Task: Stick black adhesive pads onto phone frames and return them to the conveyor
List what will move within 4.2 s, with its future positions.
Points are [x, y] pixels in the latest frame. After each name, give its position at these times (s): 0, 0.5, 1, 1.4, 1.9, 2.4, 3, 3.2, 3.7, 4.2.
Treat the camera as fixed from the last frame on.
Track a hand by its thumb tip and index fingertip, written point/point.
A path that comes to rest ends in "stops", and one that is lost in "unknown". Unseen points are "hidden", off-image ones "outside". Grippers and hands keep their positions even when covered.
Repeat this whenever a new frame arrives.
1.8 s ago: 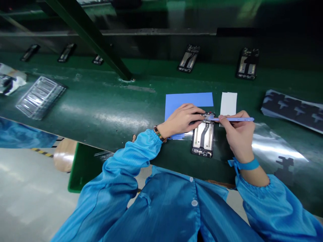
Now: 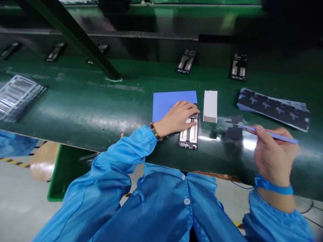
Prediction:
blue tweezers: [267, 133] [217, 120] [228, 122] [225, 121] [213, 124] [226, 121] [217, 112] stops
black adhesive pad: [234, 128] [195, 121] [209, 117] [205, 117] [188, 124] [202, 121] [194, 121] stops
left hand: [197, 123]/[200, 115] [186, 118]/[192, 110] [186, 119]/[193, 115] [188, 116]/[193, 111] [188, 114]/[194, 115] [190, 118]/[195, 114] [185, 118]/[192, 108] [185, 119]/[193, 108] [185, 119]/[192, 109] [186, 119]/[192, 117]
right hand: [255, 127]/[269, 137] [207, 116]/[218, 122] [219, 116]/[231, 124] [217, 115]/[228, 123] [202, 120]/[214, 126] [217, 117]/[229, 122] [206, 111]/[219, 113] [203, 111]/[215, 113] [203, 112]/[214, 114] [205, 110]/[216, 113]

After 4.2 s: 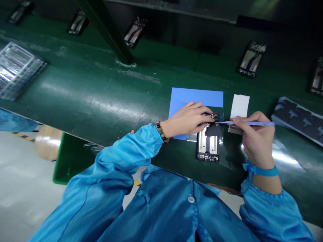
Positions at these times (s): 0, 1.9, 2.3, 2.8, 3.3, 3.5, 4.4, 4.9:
blue tweezers: [245, 123] [310, 128] [298, 127] [294, 124] [301, 126] [298, 126] [299, 192] [238, 104]
black phone frame: [209, 139] [210, 138] [202, 164] [241, 46] [246, 50] stops
black phone frame: [252, 59] [252, 59] [252, 59] [252, 59] [261, 65] [265, 66] [208, 137] [211, 147]
black adhesive pad: [213, 128] [225, 128] [215, 158] hidden hidden hidden [256, 40] [256, 40]
clear sheet of black pads: [303, 120] [303, 120] [311, 129] [309, 127] [320, 127] [319, 128] [293, 176] [290, 170]
left hand: [207, 124]/[213, 121] [208, 181]/[215, 151] [186, 181]/[210, 187] [217, 62]/[223, 59] [289, 79]/[285, 59] [284, 74]/[282, 59] [215, 129]/[215, 111] [211, 131]/[212, 122]
right hand: [234, 118]/[246, 123] [295, 122]/[299, 118] [295, 124]/[287, 119] [293, 123]/[286, 117] [299, 123]/[289, 122] [296, 125]/[287, 123] [280, 177]/[288, 164] [231, 100]/[226, 97]

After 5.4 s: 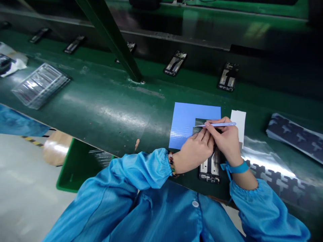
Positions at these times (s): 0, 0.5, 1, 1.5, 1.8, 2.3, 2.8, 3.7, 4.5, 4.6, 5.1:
blue tweezers: [216, 125] [240, 145] [237, 144] [236, 144] [247, 147] [273, 173] [284, 182] [257, 168] [245, 160] stops
black adhesive pad: hidden hidden hidden hidden hidden [244, 170] [244, 170] [223, 154] [213, 148] stops
left hand: [208, 143]/[211, 134] [207, 144]/[210, 136] [207, 143]/[210, 138] [207, 144]/[209, 141] [207, 145]/[206, 143] [205, 146]/[204, 145] [224, 176]/[223, 168] [210, 147]/[212, 139] [206, 144]/[211, 138] stops
right hand: [204, 122]/[212, 125] [228, 141]/[238, 145] [223, 141]/[231, 145] [223, 140]/[231, 144] [234, 142]/[242, 147] [257, 165]/[267, 172] [265, 172]/[275, 177] [246, 159]/[255, 169] [232, 150]/[241, 160] stops

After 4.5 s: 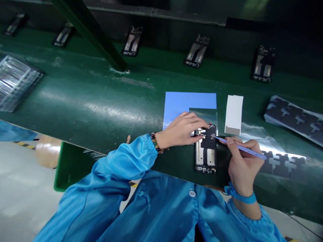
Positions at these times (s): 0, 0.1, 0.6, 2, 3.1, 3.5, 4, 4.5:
blue tweezers: [242, 148] [242, 148] [242, 146] [268, 124] [278, 147] [225, 179] [223, 179] [280, 171]
black phone frame: [206, 149] [206, 149] [206, 149] [206, 149] [205, 150] [204, 149] [204, 149] [195, 164]
black adhesive pad: [208, 138] [208, 139] [209, 138] [208, 141] [208, 141] [208, 141] [208, 141] [199, 155]
left hand: [201, 135]/[206, 128] [201, 135]/[207, 128] [201, 135]/[208, 128] [201, 121]/[202, 118] [215, 147]/[214, 141] [193, 174]/[190, 170] [192, 172]/[192, 171] [181, 185]/[182, 187]
right hand: [228, 139]/[238, 148] [228, 139]/[238, 148] [229, 138]/[239, 147] [249, 119]/[263, 123] [254, 141]/[269, 148] [211, 172]/[221, 181] [210, 174]/[219, 181] [267, 156]/[275, 168]

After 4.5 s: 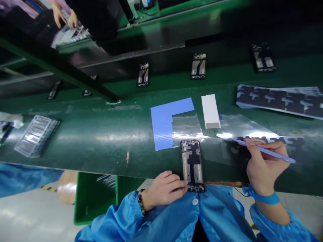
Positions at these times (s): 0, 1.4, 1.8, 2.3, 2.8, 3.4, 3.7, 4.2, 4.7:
blue tweezers: [263, 150] [255, 146] [259, 99] [217, 105] [217, 104] [225, 108] [215, 129] [214, 130] [247, 121]
black phone frame: [192, 165] [187, 68] stops
black phone frame: [199, 66] [200, 63] [181, 117] [196, 146] stops
black adhesive pad: [194, 155] hidden [183, 67] stops
left hand: [183, 189]/[186, 191] [218, 50]/[212, 51] [189, 105]/[186, 103] [195, 134]/[193, 124] [207, 133]/[201, 118] [201, 134]/[196, 124] [191, 134]/[192, 127] [189, 135]/[191, 133] [204, 141]/[204, 138]
right hand: [247, 139]/[260, 149] [244, 140]/[248, 144] [239, 97]/[246, 97] [203, 106]/[216, 106] [206, 104]/[217, 104] [213, 106]/[227, 110] [203, 127]/[217, 131] [202, 128]/[214, 132] [232, 121]/[247, 122]

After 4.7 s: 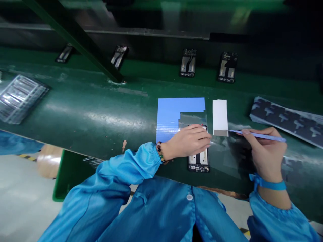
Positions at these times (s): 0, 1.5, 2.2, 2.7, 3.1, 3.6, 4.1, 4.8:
blue tweezers: [257, 135] [261, 136] [267, 136] [220, 175] [220, 174] [256, 165] [290, 174] [246, 149]
black adhesive pad: [249, 160] [249, 160] [249, 160] [249, 160] [249, 160] [249, 160] [249, 160] [215, 140]
left hand: [208, 145]/[208, 142] [225, 150]/[224, 141] [226, 150]/[225, 140] [188, 175]/[186, 173] [191, 174]/[188, 172] [195, 175]/[191, 171] [233, 177]/[232, 165] [195, 136]/[197, 132]
right hand: [242, 131]/[256, 135] [244, 131]/[257, 136] [253, 131]/[267, 137] [207, 172]/[218, 178] [208, 169]/[217, 176] [240, 158]/[250, 165] [269, 162]/[283, 170] [234, 142]/[246, 151]

